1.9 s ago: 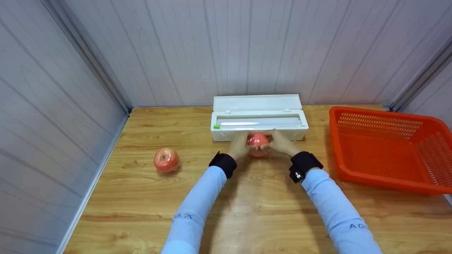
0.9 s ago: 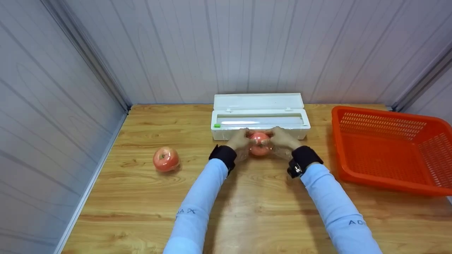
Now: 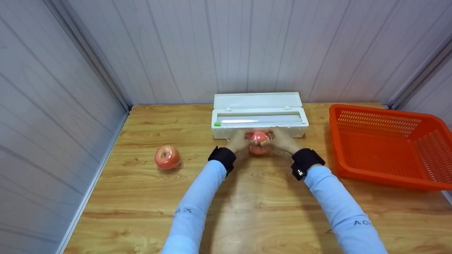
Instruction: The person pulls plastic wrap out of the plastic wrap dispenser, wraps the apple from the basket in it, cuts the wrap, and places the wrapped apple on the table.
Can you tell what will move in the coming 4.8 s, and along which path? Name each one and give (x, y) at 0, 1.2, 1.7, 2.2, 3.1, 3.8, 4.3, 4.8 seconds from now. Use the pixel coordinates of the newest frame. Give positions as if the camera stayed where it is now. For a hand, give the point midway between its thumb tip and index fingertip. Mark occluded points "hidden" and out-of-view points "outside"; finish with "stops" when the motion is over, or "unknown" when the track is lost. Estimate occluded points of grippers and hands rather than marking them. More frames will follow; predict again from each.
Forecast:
clear plastic wrap sheet: (260, 141) (257, 145) (253, 145) (254, 145) (242, 148) (237, 148) (240, 147) (245, 146)
left hand: (255, 136) (251, 141) (222, 122) (220, 125) stops
right hand: (260, 138) (257, 142) (260, 133) (257, 134) (221, 125) (218, 123) (225, 123) (236, 123)

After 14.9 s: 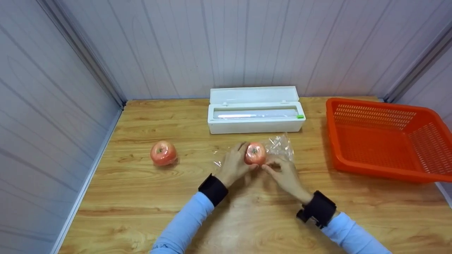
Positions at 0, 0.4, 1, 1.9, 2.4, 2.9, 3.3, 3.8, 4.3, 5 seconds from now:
red apple: (256, 154) (261, 153) (262, 166) (263, 165) (262, 165) (263, 167) (273, 159) stops
clear plastic wrap sheet: (258, 153) (262, 152) (262, 166) (266, 163) (265, 163) (266, 166) (278, 158) (274, 159) stops
left hand: (252, 152) (257, 153) (249, 152) (249, 151) (256, 153) (259, 159) (241, 152) (236, 158) (228, 145) (239, 146)
right hand: (260, 164) (261, 153) (265, 160) (266, 161) (263, 162) (263, 163) (276, 155) stops

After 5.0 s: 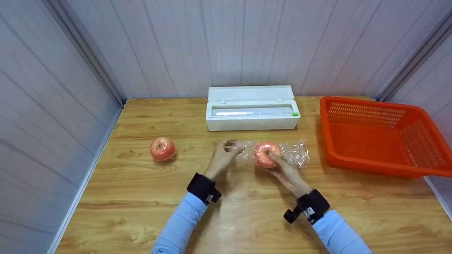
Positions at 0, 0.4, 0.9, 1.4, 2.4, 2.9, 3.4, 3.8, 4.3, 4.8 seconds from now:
red apple: (267, 155) (267, 154) (266, 153) (262, 154) (252, 158) (251, 160) (248, 157) (246, 163) (240, 161) (245, 165)
clear plastic wrap sheet: (269, 153) (269, 153) (267, 152) (265, 154) (265, 154) (265, 156) (263, 155) (262, 161) (260, 158) (261, 163)
left hand: (236, 142) (236, 142) (230, 141) (234, 147) (235, 145) (239, 146) (244, 154) (241, 159) (236, 158) (240, 162)
right hand: (269, 152) (269, 152) (270, 149) (266, 150) (258, 155) (256, 157) unknown

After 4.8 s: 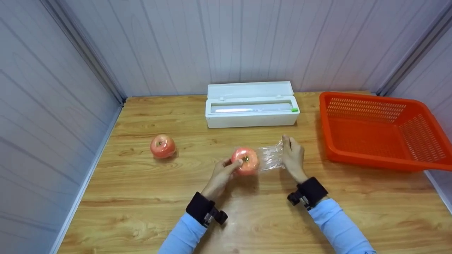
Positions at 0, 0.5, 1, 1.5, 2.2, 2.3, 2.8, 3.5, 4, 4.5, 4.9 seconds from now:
red apple: (245, 162) (248, 162) (253, 162) (255, 163) (250, 158) (251, 158) (252, 159) (257, 164) (257, 163) (254, 163) (240, 157)
clear plastic wrap sheet: (261, 159) (262, 160) (263, 160) (257, 162) (251, 155) (252, 155) (253, 158) (257, 163) (257, 162) (254, 163) (240, 157)
left hand: (239, 158) (241, 158) (246, 160) (248, 161) (244, 154) (242, 152) (247, 158) (252, 162) (254, 161) (253, 161) (237, 155)
right hand: (282, 141) (283, 144) (279, 140) (262, 143) (268, 141) (266, 143) (264, 147) (262, 147) (263, 149) (259, 150) (260, 146)

